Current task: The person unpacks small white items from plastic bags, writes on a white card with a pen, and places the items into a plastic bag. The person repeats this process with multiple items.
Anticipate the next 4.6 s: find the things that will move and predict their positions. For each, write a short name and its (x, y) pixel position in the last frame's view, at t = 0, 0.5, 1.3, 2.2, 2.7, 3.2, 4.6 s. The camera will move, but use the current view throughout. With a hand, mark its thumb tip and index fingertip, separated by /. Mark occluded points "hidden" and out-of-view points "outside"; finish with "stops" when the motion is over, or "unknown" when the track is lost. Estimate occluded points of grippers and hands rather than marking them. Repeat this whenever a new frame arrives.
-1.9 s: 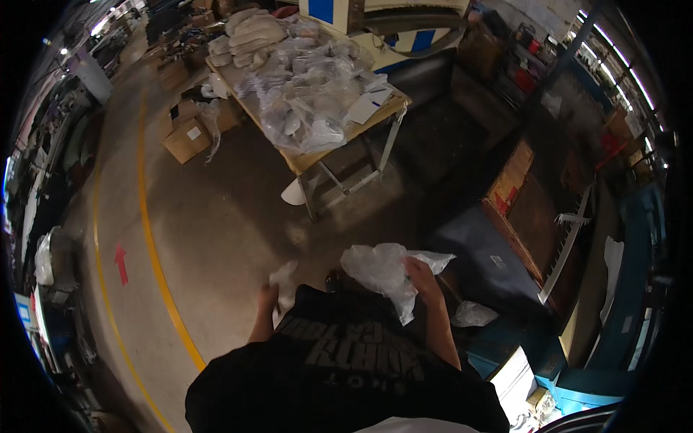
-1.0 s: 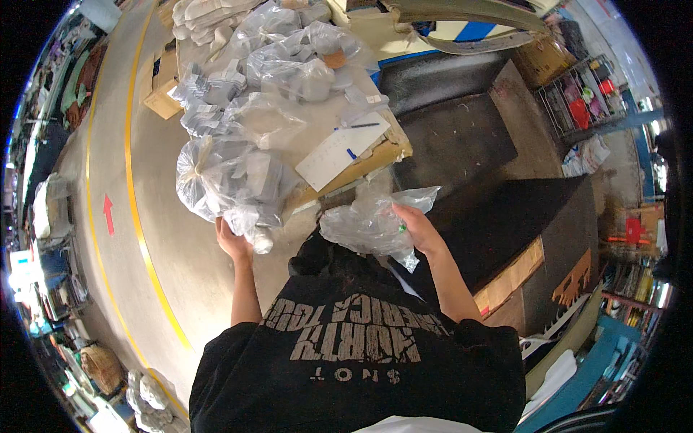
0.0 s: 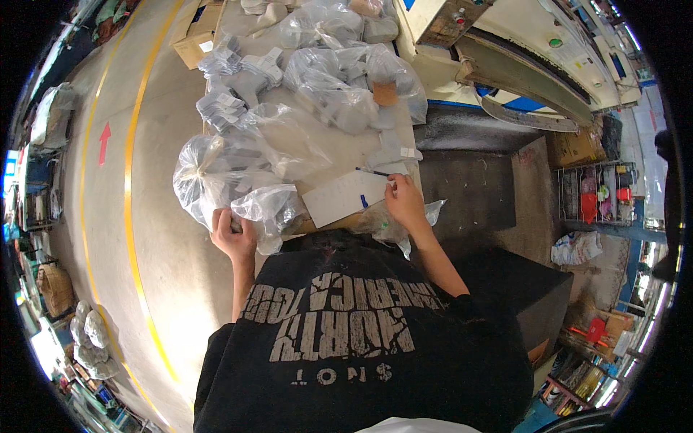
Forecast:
brown cardboard tag: (386, 93) (386, 93) (386, 93) (386, 93) (386, 93) (383, 97) (366, 104)
right hand: (387, 186)/(390, 179) (385, 181)/(385, 173) (380, 158)/(378, 150) (358, 114)/(368, 93) (355, 122)/(357, 116) (395, 103)/(398, 106) (384, 110)/(382, 104)

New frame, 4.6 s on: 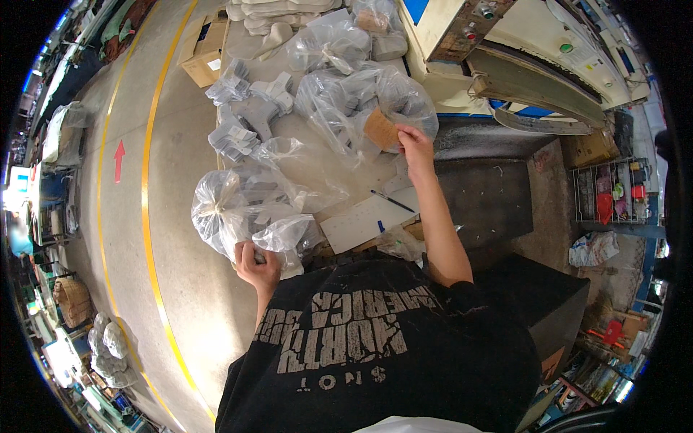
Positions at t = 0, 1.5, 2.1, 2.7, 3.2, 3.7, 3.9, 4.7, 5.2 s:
small crumpled clear plastic bag: (284, 237) (287, 238) (289, 236) (286, 236) (288, 234) (314, 236) (310, 237) (319, 230) (322, 229)
brown cardboard tag: (380, 129) (402, 137) stops
clear plastic packing bag: (303, 173) (303, 173) (303, 173) (303, 173) (303, 173) (303, 173) (303, 173) (305, 158) (310, 159)
stack of white cut pieces: hidden (363, 110) (370, 113) (377, 93) (369, 153) (302, 185) (298, 184) (297, 167) (298, 171)
left hand: (263, 251)/(258, 252) (266, 250)/(260, 249) (268, 248)/(261, 248) (267, 247)/(260, 248) (266, 246)/(258, 247) (305, 230)/(300, 222) stops
right hand: (399, 132)/(396, 125) (351, 130)/(362, 118) (354, 136)/(367, 125) (391, 88)/(404, 86) (391, 152)/(354, 149) (312, 180)/(297, 181) (306, 192)/(299, 181) (305, 180)/(313, 152) (307, 182)/(305, 174)

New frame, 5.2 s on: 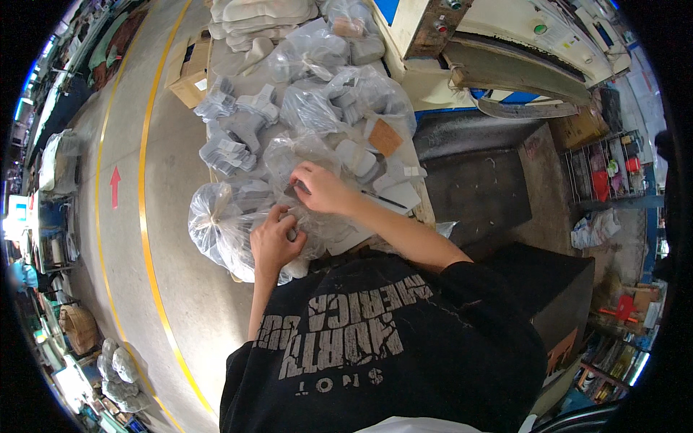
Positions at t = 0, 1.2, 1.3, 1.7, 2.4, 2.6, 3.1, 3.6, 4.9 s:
small crumpled clear plastic bag: (316, 233) (319, 233) (320, 232) (319, 231) (326, 244) (326, 241) (339, 245) (318, 234) (319, 230)
large clear bag of white pieces: (346, 110) (346, 110) (346, 110) (346, 110) (346, 110) (346, 110) (346, 110) (346, 110) (334, 103)
stack of white cut pieces: hidden (346, 92) (348, 90) (352, 92) (285, 153) (284, 171) (288, 170) (295, 176) (295, 176)
left hand: (300, 232)/(293, 227) (301, 233)/(294, 227) (301, 231)/(294, 226) (301, 232)/(293, 228) (302, 243)/(297, 235) (298, 239)/(293, 232) (315, 241)/(311, 230) (292, 235)/(283, 229) (301, 230)/(294, 226)
right hand: (297, 189)/(295, 181) (333, 103)/(362, 100) (333, 103)/(362, 98) (360, 90)/(380, 79) (282, 176)/(289, 151) (288, 193)/(288, 156) (309, 190)/(308, 158) (312, 155)/(303, 141) (341, 93)/(351, 88)

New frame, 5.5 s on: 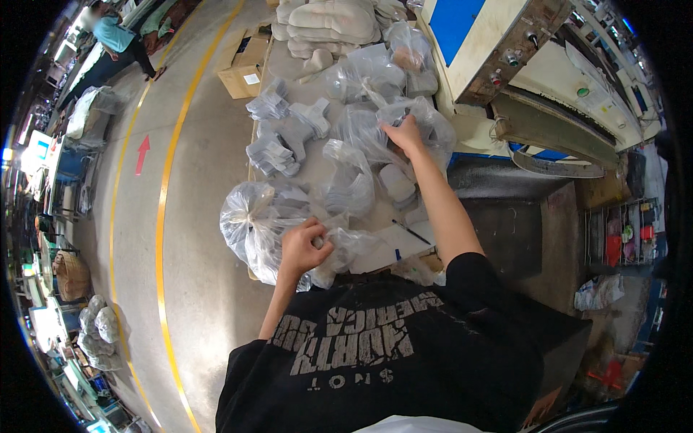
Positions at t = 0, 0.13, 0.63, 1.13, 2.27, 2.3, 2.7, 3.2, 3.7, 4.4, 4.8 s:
small crumpled clear plastic bag: (346, 245) (348, 244) (351, 248) (355, 253) (352, 259) (352, 258) (338, 245) (343, 249) (350, 256) (356, 246) (351, 261)
clear plastic packing bag: (345, 182) (345, 182) (345, 182) (345, 182) (347, 197) (348, 197) (344, 195) (343, 191) (345, 189) (347, 194) (348, 199)
stack of white cut pieces: (396, 117) (399, 117) (425, 126) (363, 185) (344, 196) (344, 196) (344, 196) (344, 196) (334, 195) (343, 192) (347, 192)
left hand: (329, 243)/(322, 238) (330, 242)/(324, 237) (330, 246)/(324, 239) (335, 252)/(329, 244) (324, 261)/(319, 251) (323, 260)/(319, 250) (311, 244)/(303, 235) (314, 246)/(307, 239) (323, 252)/(320, 243) (325, 242)/(319, 235) (325, 257)/(319, 248)
right hand: (380, 122)/(405, 117) (385, 118)/(405, 114) (450, 118)/(445, 119) (375, 159)/(383, 162) (345, 178)/(349, 173) (346, 175)/(351, 171) (355, 160)/(354, 166) (361, 158)/(357, 149) (350, 214)/(333, 192) (354, 180)/(346, 166) (375, 194)/(371, 179)

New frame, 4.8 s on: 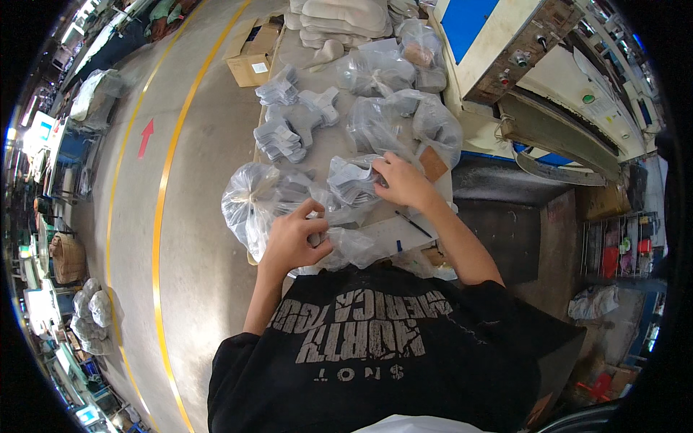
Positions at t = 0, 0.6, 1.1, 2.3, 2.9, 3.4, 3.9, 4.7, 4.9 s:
small crumpled clear plastic bag: (353, 247) (349, 236) (352, 237) (352, 237) (354, 242) (362, 235) (326, 230) (355, 239) (356, 245)
clear plastic packing bag: (353, 186) (354, 185) (361, 174) (361, 174) (361, 174) (361, 174) (361, 174) (366, 173) (358, 178)
stack of white cut pieces: hidden hidden hidden (419, 112) (405, 111) (338, 183) (358, 186) (337, 186) (344, 186)
left hand: (327, 241)/(322, 233) (321, 236)/(316, 229) (330, 234)/(324, 228) (329, 232)/(323, 226) (327, 238)/(323, 232) (336, 230)/(332, 221) (303, 228)/(300, 221) (330, 230)/(327, 220) (323, 236)/(320, 226)
right hand: (380, 183)/(376, 168) (370, 160)/(362, 150) (403, 125)/(405, 119) (419, 106)/(427, 109) (422, 99)/(426, 91) (346, 195)/(349, 174) (376, 196)/(360, 170) (353, 201)/(342, 189) (363, 169)/(362, 150)

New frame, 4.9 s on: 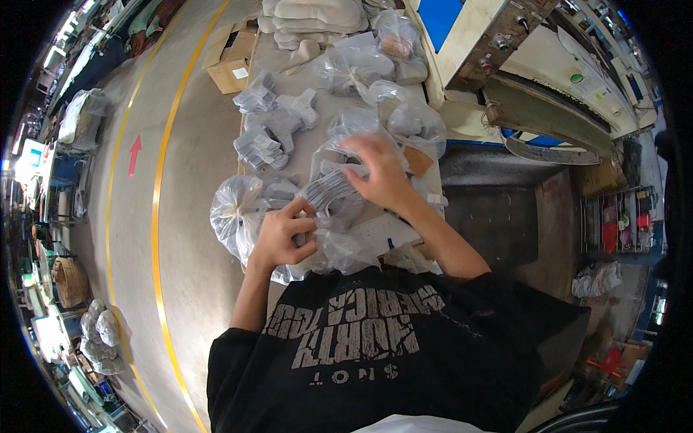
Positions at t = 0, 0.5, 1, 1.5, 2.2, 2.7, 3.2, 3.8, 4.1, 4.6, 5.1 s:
large empty clear plastic bag: (409, 259) (409, 259) (409, 259) (409, 259) (409, 259) (409, 259) (446, 257) (502, 187) (520, 49) (420, 85) (429, 103)
small crumpled clear plastic bag: (344, 249) (318, 180) (326, 219) (313, 197) (324, 214) (316, 232) (315, 230) (291, 224) (294, 221) (302, 228) (285, 237)
clear plastic packing bag: (340, 182) (331, 164) (342, 178) stops
stack of white cut pieces: (327, 191) (319, 183) (311, 176) stops
thin stack of white cut pieces: (429, 196) (429, 196) (429, 196) (415, 194) (409, 176) (406, 200) stops
left hand: (311, 243)/(307, 233) (286, 187)/(281, 184) (297, 221)/(293, 217) (288, 207)/(294, 202) (300, 221)/(298, 213) (298, 245)/(302, 235) (301, 245)/(304, 240) (285, 242)/(281, 251) (289, 241)/(285, 250) (290, 246)/(289, 254) (273, 246)/(281, 244)
right hand: (345, 171)/(342, 152) (345, 124)/(343, 126) (413, 147)/(410, 141) (430, 210)/(434, 192) (428, 187)/(425, 170) (421, 221)/(435, 200) (451, 248)/(450, 246) (605, 142)/(602, 122) (575, 68)/(600, 57) (418, 141)/(418, 127) (456, 136)/(464, 122)

